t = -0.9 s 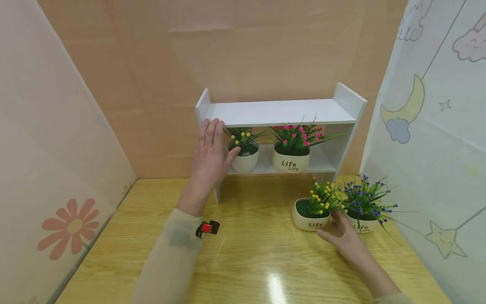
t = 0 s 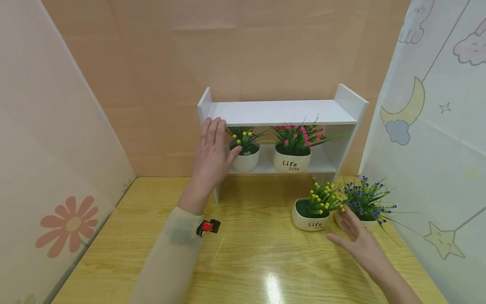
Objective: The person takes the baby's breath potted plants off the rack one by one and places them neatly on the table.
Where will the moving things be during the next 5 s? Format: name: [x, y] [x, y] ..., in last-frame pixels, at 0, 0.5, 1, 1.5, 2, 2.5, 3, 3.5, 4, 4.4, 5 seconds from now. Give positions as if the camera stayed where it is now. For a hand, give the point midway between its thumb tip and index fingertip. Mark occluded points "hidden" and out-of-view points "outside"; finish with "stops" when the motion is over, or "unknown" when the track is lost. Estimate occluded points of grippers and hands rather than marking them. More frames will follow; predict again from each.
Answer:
right hand: [344, 220] [345, 213] [343, 199] [337, 183] [334, 160] [335, 145] [337, 137] stops

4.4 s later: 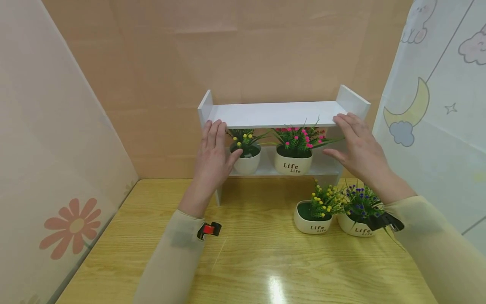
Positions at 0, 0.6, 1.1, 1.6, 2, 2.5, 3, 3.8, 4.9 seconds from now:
left hand: [235, 137] [235, 136] [236, 136] [237, 141] [234, 143] [233, 150] [237, 156] [242, 152] [247, 148]

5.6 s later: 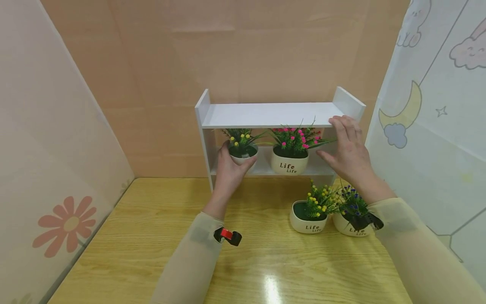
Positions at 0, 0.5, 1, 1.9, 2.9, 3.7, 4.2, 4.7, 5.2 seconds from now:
yellow flowers in round white pot: [242, 152] [242, 153] [241, 156] [237, 168] [245, 189] [258, 202] [262, 207] [265, 211] [266, 212]
left hand: [245, 148] [246, 151] [244, 155] [239, 169] [248, 191] [260, 205] [264, 211] [266, 214] [268, 216]

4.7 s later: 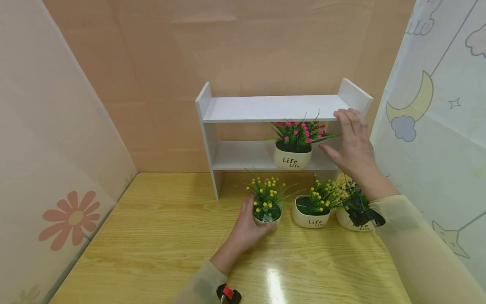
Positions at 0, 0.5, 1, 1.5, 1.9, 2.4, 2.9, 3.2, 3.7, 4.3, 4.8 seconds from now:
left hand: [269, 210] [270, 212] [271, 211] [271, 209] [271, 208] [264, 204] [260, 198] [258, 196] [257, 189] [260, 174] [267, 159]

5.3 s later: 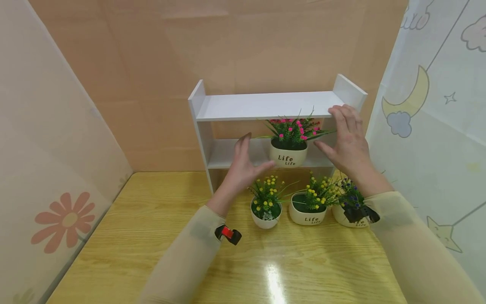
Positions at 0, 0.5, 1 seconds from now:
left hand: [266, 147] [274, 143] [281, 141]

